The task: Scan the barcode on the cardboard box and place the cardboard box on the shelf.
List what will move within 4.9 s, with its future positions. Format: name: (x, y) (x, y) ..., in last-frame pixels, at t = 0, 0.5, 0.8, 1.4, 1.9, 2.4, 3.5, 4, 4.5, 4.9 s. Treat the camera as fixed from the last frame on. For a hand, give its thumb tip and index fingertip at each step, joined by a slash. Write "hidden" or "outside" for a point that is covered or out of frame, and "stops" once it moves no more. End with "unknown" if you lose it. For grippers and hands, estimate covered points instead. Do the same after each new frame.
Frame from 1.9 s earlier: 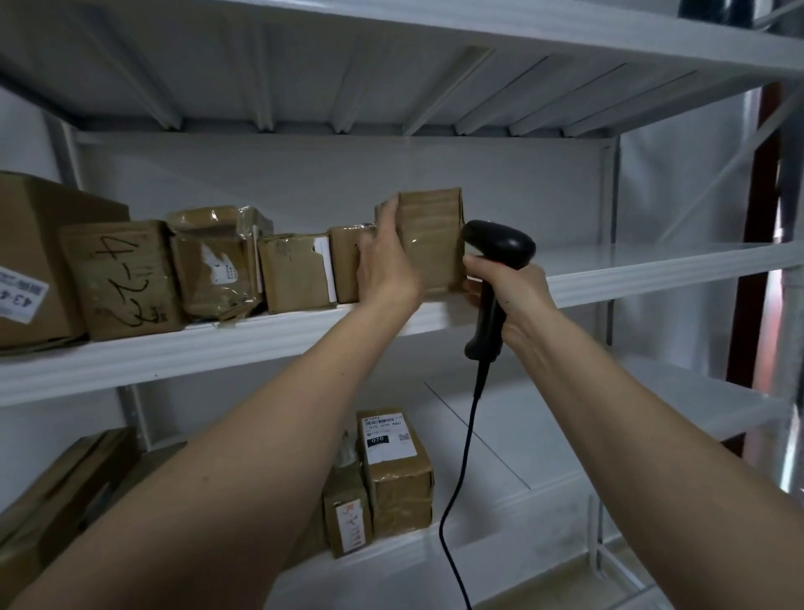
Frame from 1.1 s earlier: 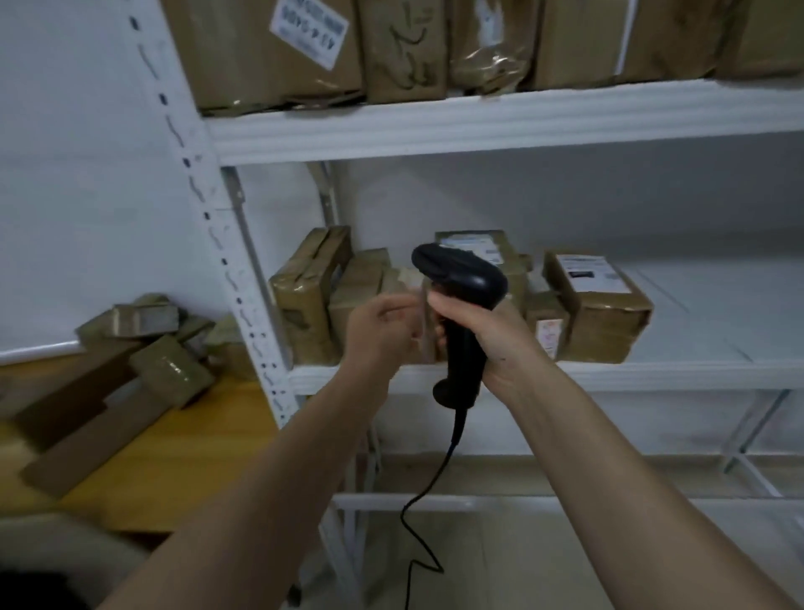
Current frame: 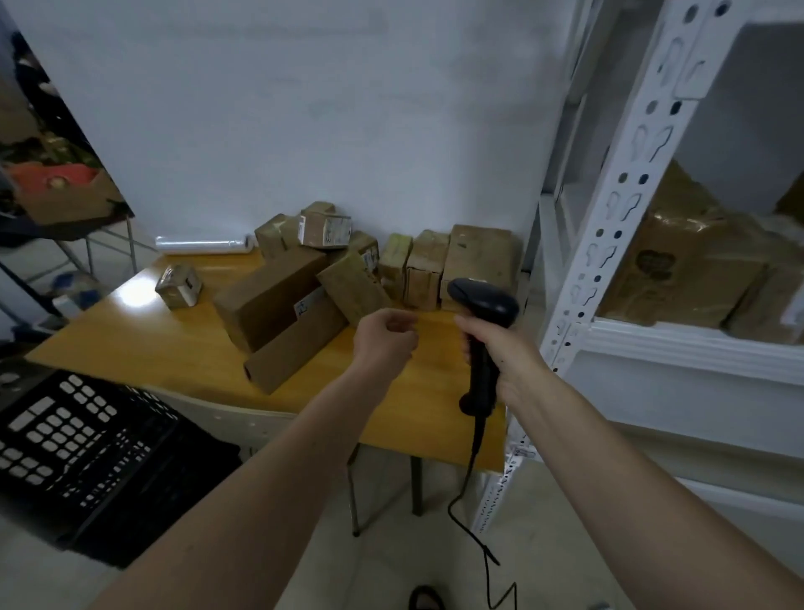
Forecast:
black barcode scanner: (484, 330) (487, 291) (492, 286) (497, 290) (505, 281) (476, 254) (427, 258) (441, 258) (411, 231) (422, 232)
wide flat cardboard box with white label: (480, 259) (480, 259) (480, 259) (480, 259) (455, 222) (425, 217) (378, 214) (396, 223) (379, 211) (382, 205)
left hand: (412, 335)/(416, 318) (436, 283)/(433, 274) (445, 291)/(431, 293) (461, 273)/(456, 290) (436, 266)/(437, 282) (411, 265)/(399, 281) (389, 245)/(363, 239) (381, 243)/(383, 244) (367, 221)/(370, 203) (369, 213)/(372, 196)
right hand: (450, 320)/(457, 326) (467, 282)/(470, 285) (475, 277)/(479, 280) (484, 281)/(486, 283) (489, 261)/(498, 275) (445, 245)/(468, 247) (407, 251)/(416, 250) (420, 252)/(432, 251) (391, 232)/(396, 236) (403, 237)/(405, 239)

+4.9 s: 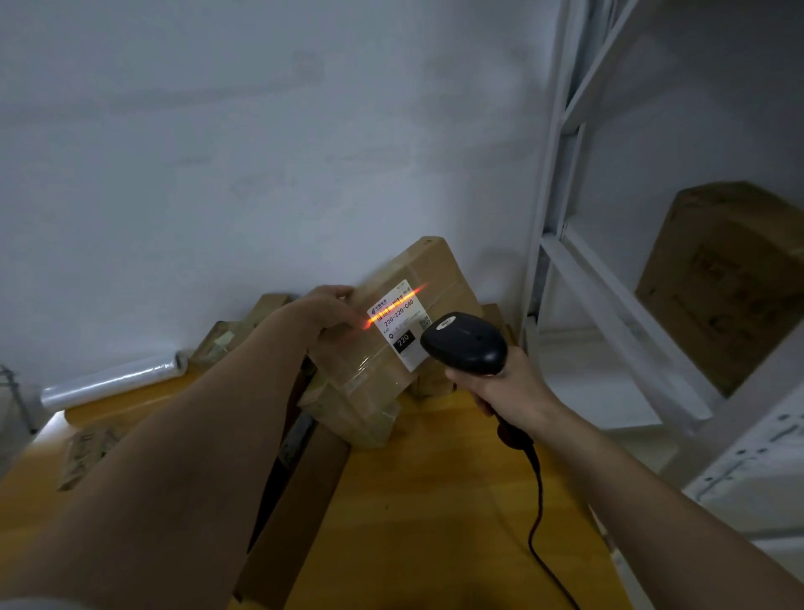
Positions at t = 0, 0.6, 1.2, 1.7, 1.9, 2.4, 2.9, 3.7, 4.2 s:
black barcode scanner: (476, 362) (518, 370) (592, 527) outside outside hidden hidden outside outside
wide flat cardboard box with white label: (396, 327) (411, 363) (446, 598) outside outside hidden hidden outside outside
left hand: (369, 331)/(358, 297) (396, 362)/(372, 344) (443, 558)/(416, 500) outside/(689, 607) outside outside outside outside outside
right hand: (447, 373)/(456, 381) (485, 377)/(497, 397) (541, 522)/(560, 552) outside outside unknown

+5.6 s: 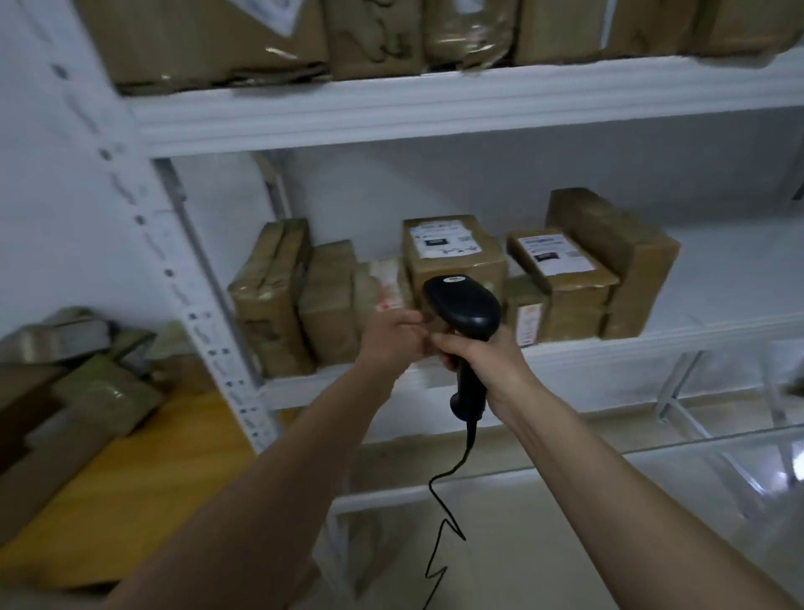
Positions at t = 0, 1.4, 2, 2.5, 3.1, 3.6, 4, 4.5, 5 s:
black barcode scanner: (465, 327) (120, 375) (112, 370) (116, 373) (142, 390) (147, 430) (161, 431) (159, 418) (153, 415)
small box with yellow tape: (107, 392) (107, 392) (110, 394) (131, 401) (142, 422) (142, 438) (163, 436) (163, 437) (153, 447)
left hand: (423, 339)/(434, 331) (78, 392)/(90, 386) (76, 379)/(52, 395) (89, 382)/(70, 393) (100, 437)/(98, 391) (111, 442)/(111, 422) (151, 451)/(109, 428) (104, 444)/(132, 437) (84, 446)/(123, 434)
right hand: (432, 344)/(440, 339) (93, 388)/(99, 385) (81, 377)/(91, 379) (93, 377)/(101, 378) (120, 384)/(137, 388) (120, 428)/(143, 431) (138, 428)/(157, 430) (137, 417)/(150, 419) (134, 418)/(143, 415)

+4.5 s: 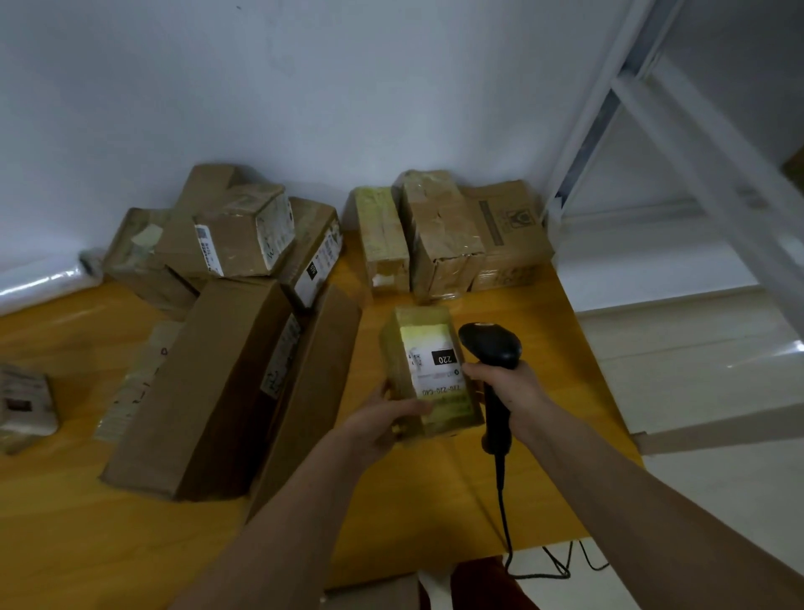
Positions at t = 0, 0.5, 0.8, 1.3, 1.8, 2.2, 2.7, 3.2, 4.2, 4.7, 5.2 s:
black barcode scanner: (494, 371) (490, 368) (483, 364) (487, 369) (493, 373) (503, 372) (478, 305) (452, 272) outside hidden outside
small box with yellow tape: (431, 371) (424, 387) (417, 393) (434, 362) (422, 351) (431, 347) (388, 284) (309, 208) (741, 584) outside outside
left hand: (436, 414)/(413, 382) (412, 421)/(398, 377) (413, 379)/(393, 325) (427, 358)/(381, 310) (423, 353)/(365, 318) (439, 364)/(373, 321) (411, 329)/(370, 283) (341, 262)/(291, 197) outside/(676, 469) outside unknown
right hand: (457, 370)/(465, 367) (457, 371)/(467, 366) (446, 366)/(456, 364) (450, 366)/(463, 364) (457, 370)/(470, 365) (468, 370)/(480, 365) (442, 318)/(449, 321) (398, 287)/(415, 312) outside unknown

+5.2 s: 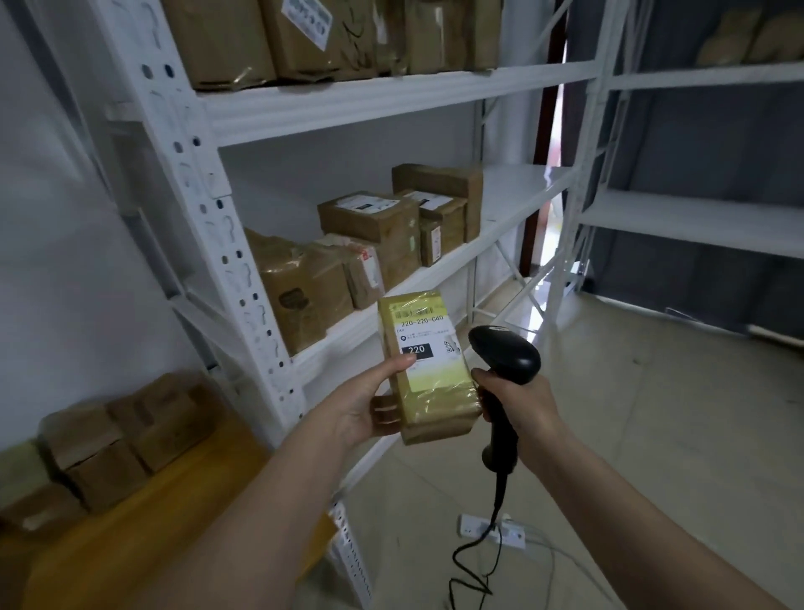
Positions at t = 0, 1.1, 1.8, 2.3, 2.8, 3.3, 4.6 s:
black barcode scanner: (504, 375) (577, 208) (529, 192) (516, 195) (470, 237) (350, 353) (55, 523)
small box with yellow tape: (427, 365) (529, 203) (491, 195) (484, 200) (484, 200) hidden hidden
left hand: (423, 362)/(413, 375) (534, 199)/(517, 214) (498, 187)/(497, 200) (493, 211)/(490, 223) (447, 262)/(447, 262) (314, 406)/(313, 407) outside
right hand: (472, 378)/(479, 383) (551, 201)/(561, 200) (512, 194)/(516, 191) (502, 202)/(507, 199) (455, 246)/(460, 245) (336, 378)/(341, 375) (17, 565)/(29, 558)

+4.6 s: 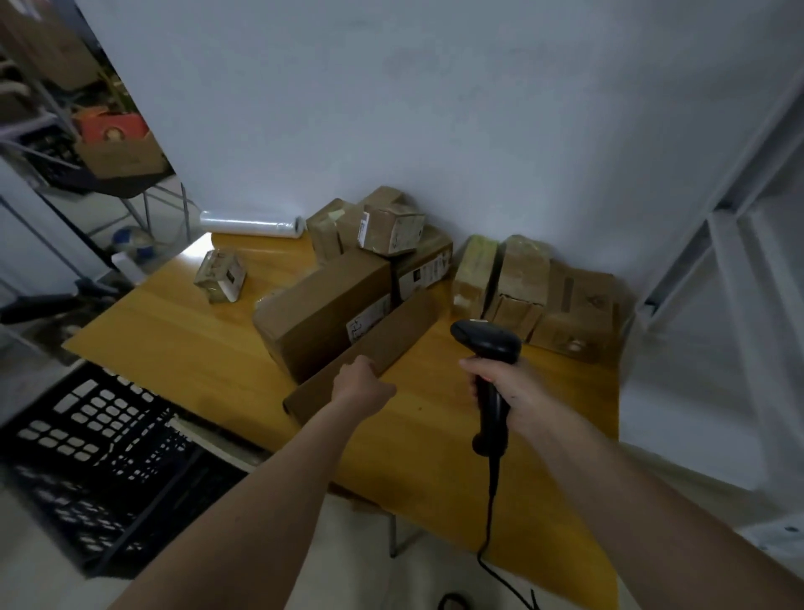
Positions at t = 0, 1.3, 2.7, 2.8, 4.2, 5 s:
black barcode scanner: (490, 365) (418, 374) (444, 384) (447, 383) (510, 227) (581, 261)
long narrow cardboard box: (367, 352) (391, 378) (414, 392) (422, 391) (436, 206) (490, 265)
left hand: (393, 387)/(370, 364) (383, 383)/(385, 380) (419, 407)/(389, 380) (418, 401)/(391, 379) (425, 268)/(440, 242) (486, 302)/(492, 283)
right hand: (455, 366)/(463, 371) (390, 356)/(406, 371) (415, 375)/(423, 373) (417, 374)/(426, 371) (470, 224)/(474, 242) (538, 252)/(539, 264)

